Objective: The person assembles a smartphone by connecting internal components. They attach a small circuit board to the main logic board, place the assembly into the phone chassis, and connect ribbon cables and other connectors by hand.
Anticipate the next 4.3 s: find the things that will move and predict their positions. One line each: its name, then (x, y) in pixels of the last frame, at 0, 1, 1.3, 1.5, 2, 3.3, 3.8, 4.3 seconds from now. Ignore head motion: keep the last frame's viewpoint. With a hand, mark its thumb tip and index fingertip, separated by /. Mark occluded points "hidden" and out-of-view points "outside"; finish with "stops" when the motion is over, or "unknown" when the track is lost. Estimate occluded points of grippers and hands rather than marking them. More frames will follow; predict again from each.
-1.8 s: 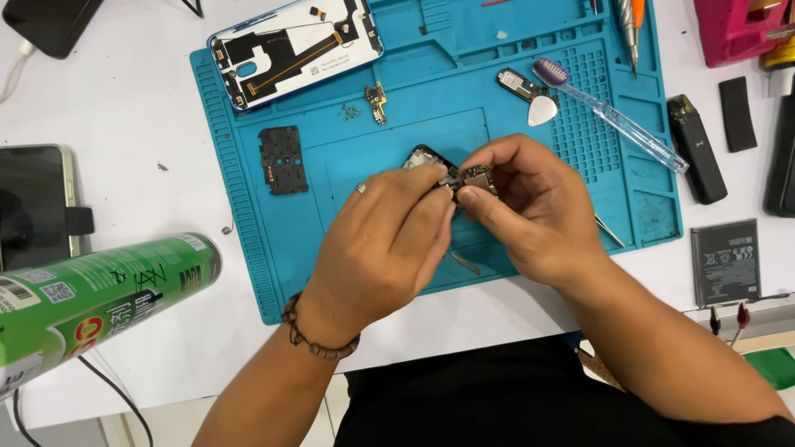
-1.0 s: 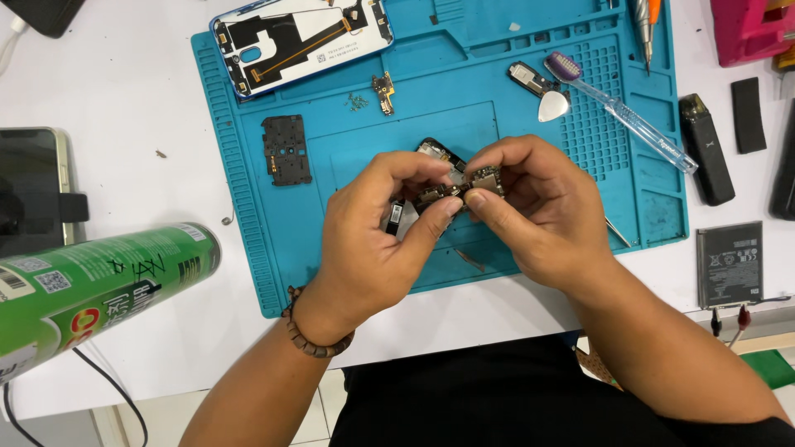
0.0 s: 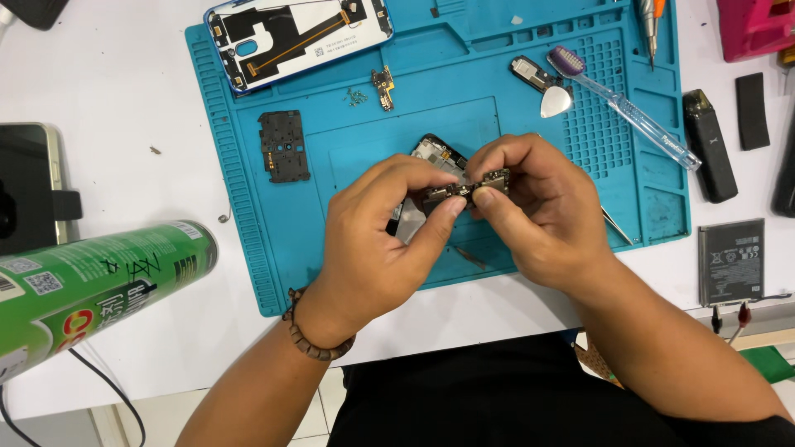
main logic board: (466, 189) (462, 189) (476, 179) (480, 174) (499, 160) (486, 157) (479, 157) (478, 158)
left hand: (458, 201)/(453, 184) (456, 203)/(452, 189) (375, 130)/(381, 104) (317, 60)/(321, 40) outside (485, 183)/(476, 175) (474, 176)/(475, 165) (468, 176)/(474, 168)
right hand: (481, 189)/(481, 178) (479, 187)/(481, 182) (494, 176)/(492, 161) (499, 174)/(499, 155) (527, 160)/(520, 137) (509, 163)/(500, 134) (488, 175)/(495, 135) (485, 173)/(492, 142)

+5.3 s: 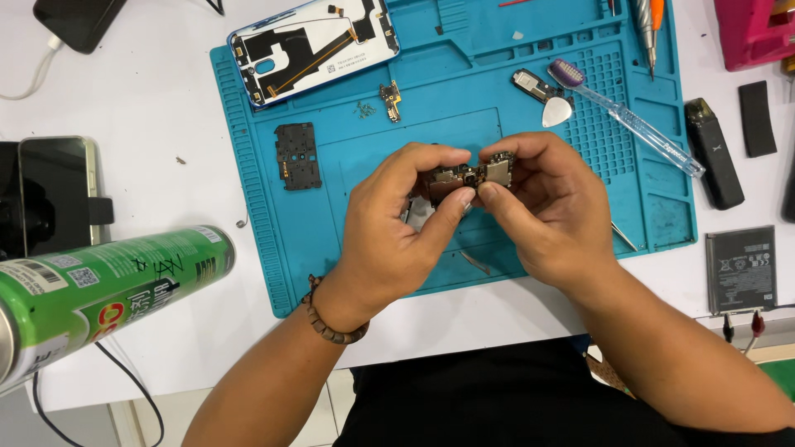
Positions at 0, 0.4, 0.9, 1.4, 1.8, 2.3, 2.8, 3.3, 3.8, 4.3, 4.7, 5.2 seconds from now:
left hand: (468, 192)/(464, 160) (466, 192)/(468, 163) (466, 193)/(469, 164) (469, 195)/(472, 170) (461, 192)/(464, 159) (467, 195)/(472, 164) (455, 189)/(461, 150) (456, 188)/(461, 154) (456, 186)/(460, 153) (457, 189)/(464, 157) (449, 181)/(461, 160) (435, 173)/(449, 149)
right hand: (484, 183)/(487, 158) (482, 185)/(486, 160) (480, 186)/(484, 161) (482, 188)/(487, 174) (485, 191)/(485, 160) (485, 186)/(490, 171) (481, 186)/(519, 132) (487, 175)/(480, 174) (482, 174)/(479, 175) (470, 185)/(481, 184) (512, 179)/(511, 183) (532, 155)/(525, 143)

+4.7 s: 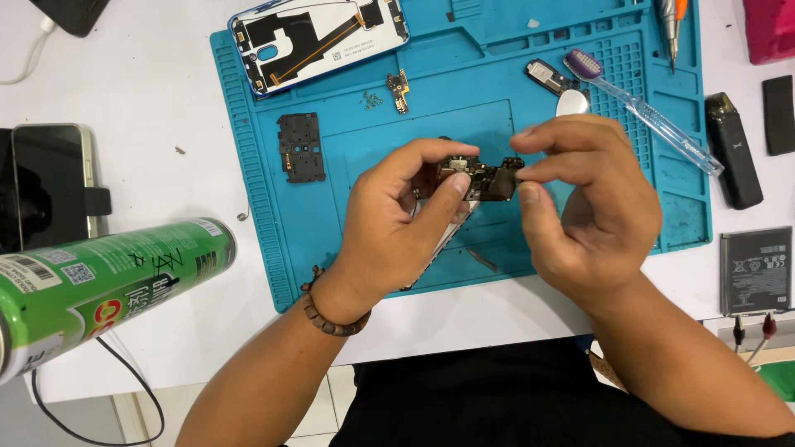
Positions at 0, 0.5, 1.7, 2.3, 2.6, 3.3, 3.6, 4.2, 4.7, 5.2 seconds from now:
main logic board: (479, 178) (473, 172) (474, 173) (469, 167) (455, 173) (481, 172) (478, 176) (474, 180) (470, 183) (464, 186)
left hand: (463, 177)/(476, 155) (448, 168)/(462, 143) (454, 170)/(464, 150) (459, 187)/(457, 120) (460, 179)/(456, 155) (466, 182)/(473, 159) (467, 185)/(473, 166) (469, 189)/(468, 173) (466, 194)/(468, 177) (464, 194)/(466, 179)
right hand: (531, 176)/(528, 180) (549, 151)/(542, 138) (518, 172)/(523, 164) (522, 168)/(530, 162) (512, 177)/(519, 168) (493, 180)/(500, 172) (488, 182)/(495, 177) (487, 186)/(490, 186) (482, 188)/(489, 190) (482, 192)/(489, 187)

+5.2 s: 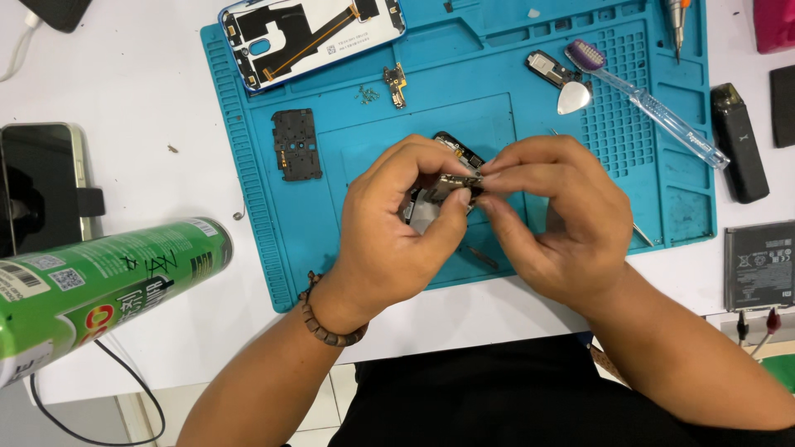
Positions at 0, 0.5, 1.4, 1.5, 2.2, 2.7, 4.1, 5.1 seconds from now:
main logic board: (463, 184) (430, 174) (450, 202) (454, 204) (457, 205) (455, 201) (457, 167) (454, 177)
left hand: (463, 192)/(466, 177) (437, 187)/(442, 174) (455, 212)/(454, 156) (458, 213)/(459, 161) (458, 217)/(463, 167) (460, 206)/(472, 180) (458, 179)/(460, 133) (452, 169)/(458, 153)
right hand: (482, 189)/(489, 184) (494, 215)/(519, 160) outside outside outside outside (485, 157)/(489, 152) (465, 177)/(472, 171)

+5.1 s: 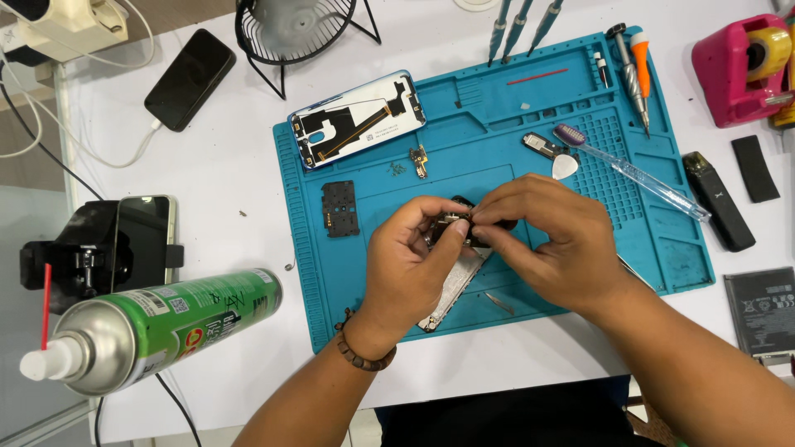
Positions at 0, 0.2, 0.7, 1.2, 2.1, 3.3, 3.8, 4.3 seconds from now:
main logic board: (465, 230) (462, 230) (461, 231) (459, 232) (457, 235) (465, 229) (468, 220) (471, 214)
left hand: (462, 224)/(467, 212) (462, 224)/(467, 214) (460, 225)/(467, 212) (460, 226)/(468, 215) (457, 229)/(465, 220) (448, 220)/(462, 209) (443, 223)/(452, 195) (459, 224)/(454, 191)
right hand: (473, 229)/(477, 224) (472, 227)/(477, 222) (474, 224)/(479, 222) (472, 225)/(476, 223) (470, 230)/(472, 226) (489, 221)/(481, 199) (494, 218)/(489, 185) (495, 214)/(496, 182)

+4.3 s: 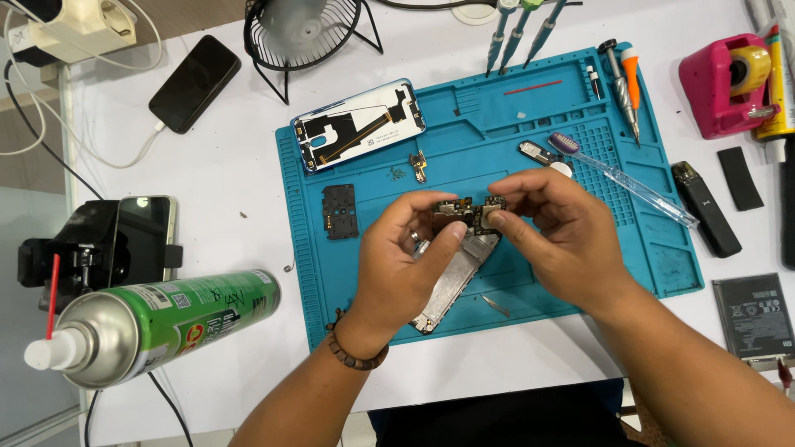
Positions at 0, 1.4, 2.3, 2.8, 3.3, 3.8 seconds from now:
main logic board: (470, 216) (539, 156) (535, 158) (514, 173) (507, 184) (487, 193)
phone chassis with ribbon cable: (443, 268) (446, 263) (456, 249) (466, 229) (470, 229) (473, 229)
left hand: (458, 224)/(454, 193) (478, 270)/(431, 232) (492, 266)/(443, 207) (476, 233)/(454, 187) (434, 222)/(438, 191) (461, 230)/(450, 185)
right hand: (493, 217)/(494, 185) (568, 159)/(586, 133) (562, 165)/(583, 135) (543, 181)/(556, 152) (535, 182)/(541, 157) (516, 196)/(524, 168)

